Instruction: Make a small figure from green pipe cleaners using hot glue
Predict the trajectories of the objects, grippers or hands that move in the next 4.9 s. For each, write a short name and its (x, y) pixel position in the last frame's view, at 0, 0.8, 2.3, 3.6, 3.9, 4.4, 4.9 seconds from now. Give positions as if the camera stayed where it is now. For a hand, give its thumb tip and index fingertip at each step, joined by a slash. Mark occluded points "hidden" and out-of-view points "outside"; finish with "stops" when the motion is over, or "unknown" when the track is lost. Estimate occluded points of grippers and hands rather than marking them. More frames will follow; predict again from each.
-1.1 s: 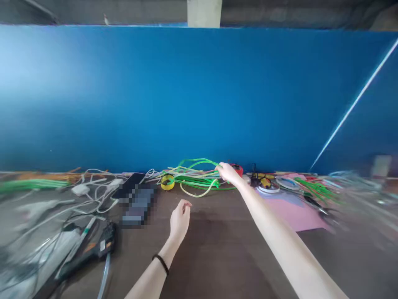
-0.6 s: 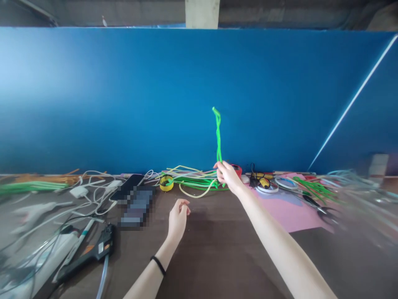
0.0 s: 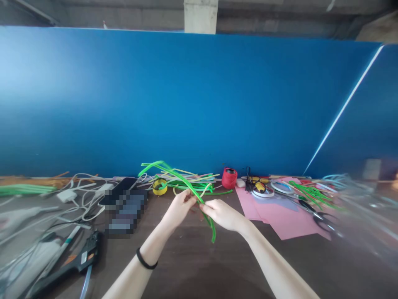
bunch of green pipe cleaners: (188, 185) (196, 194) (188, 188) (212, 187) (224, 208) (231, 213) (226, 207)
left hand: (200, 197)/(199, 200) (210, 203)/(207, 208) (201, 196)/(198, 199) (214, 211)/(213, 222) (220, 224)/(217, 237) (217, 231)/(211, 245) (204, 216)/(212, 215)
right hand: (200, 205)/(204, 220) (203, 203)/(194, 192) (198, 210)/(209, 219) (209, 193)/(205, 185) (230, 181)/(223, 186) (260, 169)/(254, 173) (271, 164)/(256, 170)

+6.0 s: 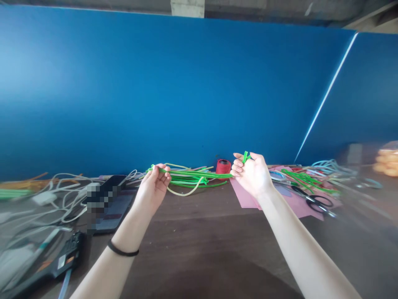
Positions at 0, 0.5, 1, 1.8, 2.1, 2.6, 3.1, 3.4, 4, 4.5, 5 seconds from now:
bunch of green pipe cleaners: (199, 174) (199, 177) (209, 208) (203, 214) (202, 220) (200, 219) (193, 222) (192, 219) (189, 220) (179, 197) (163, 183)
left hand: (157, 165)/(162, 166) (161, 173)/(159, 173) (190, 177)/(194, 185) (200, 186)/(208, 187) (202, 192)/(208, 194) (203, 197)/(209, 202) (204, 193)/(206, 206) (204, 191)/(203, 205) (206, 190)/(209, 204) (173, 167)/(174, 176) (142, 161)/(146, 167)
right hand: (246, 152)/(239, 155) (235, 154)/(234, 157) (214, 166)/(201, 165) (197, 184)/(185, 169) (198, 193)/(183, 174) (196, 197)/(181, 180) (198, 194)/(183, 180) (205, 184)/(193, 173) (202, 187)/(203, 187) (189, 199)/(182, 208) (187, 200)/(186, 209)

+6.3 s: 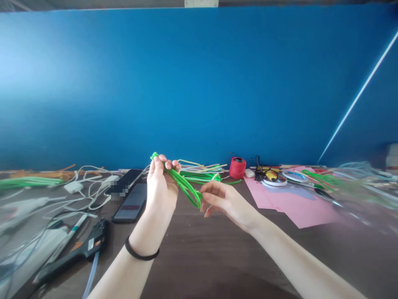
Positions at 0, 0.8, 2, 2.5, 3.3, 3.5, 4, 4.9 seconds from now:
bunch of green pipe cleaners: (181, 181) (181, 192) (185, 181) (189, 178) (188, 178) (188, 178) (186, 180) (188, 178)
left hand: (157, 157)/(164, 160) (164, 161)/(168, 163) (165, 163)/(166, 165) (164, 157)/(164, 161) (163, 162)/(164, 163) (162, 160)/(164, 163) (160, 161)/(163, 164) (165, 163)/(165, 165)
right hand: (202, 195)/(202, 195) (190, 219)/(189, 219) (207, 192)/(207, 203) (210, 188)/(214, 195) (210, 184)/(209, 189) (209, 186)/(210, 189) (207, 189)/(209, 189) (213, 186)/(216, 185)

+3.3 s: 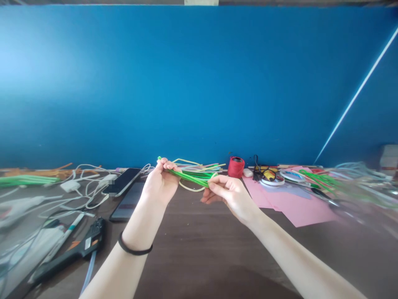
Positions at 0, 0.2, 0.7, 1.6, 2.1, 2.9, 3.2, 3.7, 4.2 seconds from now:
bunch of green pipe cleaners: (187, 177) (186, 177) (184, 180) (187, 177) (197, 175) (206, 195) (211, 189) (212, 182) (212, 184)
left hand: (161, 161)/(162, 162) (161, 159)/(163, 162) (159, 160)/(161, 163) (163, 162)/(163, 164) (180, 169)/(179, 166) (211, 183)/(212, 190) (210, 183)/(212, 189) (209, 183)/(209, 185) (210, 178)/(209, 183)
right hand: (208, 183)/(207, 188) (207, 185)/(208, 188) (205, 188)/(207, 188) (211, 185)/(214, 184) (219, 173)/(217, 173) (216, 180)/(216, 181) (217, 181)/(215, 183) (216, 184)/(215, 182) (216, 180)/(215, 180)

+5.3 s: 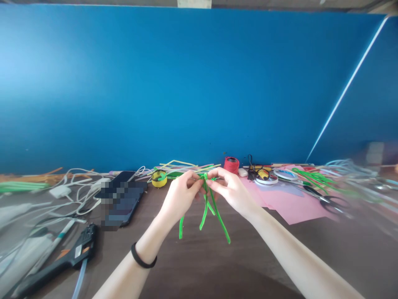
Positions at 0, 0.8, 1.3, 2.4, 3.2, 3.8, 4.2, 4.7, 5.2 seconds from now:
left hand: (204, 181)/(201, 186) (204, 182)/(209, 183) (203, 182)/(211, 181) (206, 180)/(211, 177) (203, 181)/(205, 186) (201, 181)/(206, 183) (201, 183)/(208, 185) (201, 182)/(205, 188) (202, 182)/(208, 184)
right hand: (206, 181)/(207, 180) (207, 182)/(209, 176) (204, 184)/(207, 177) (204, 188)/(206, 175) (209, 184)/(203, 182) (209, 185)/(204, 188) (208, 185)/(207, 189) (209, 183)/(208, 185) (206, 181)/(211, 181)

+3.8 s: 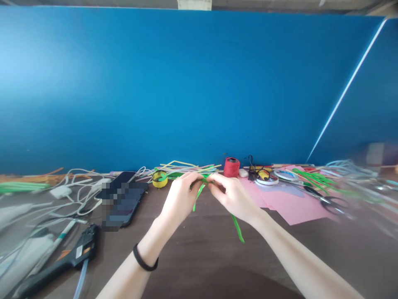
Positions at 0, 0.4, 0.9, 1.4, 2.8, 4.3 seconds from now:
right hand: (210, 185)/(204, 188) (209, 186)/(208, 189) (210, 184)/(209, 185) (206, 182)/(212, 182) (209, 181)/(210, 180) (213, 173)/(219, 179)

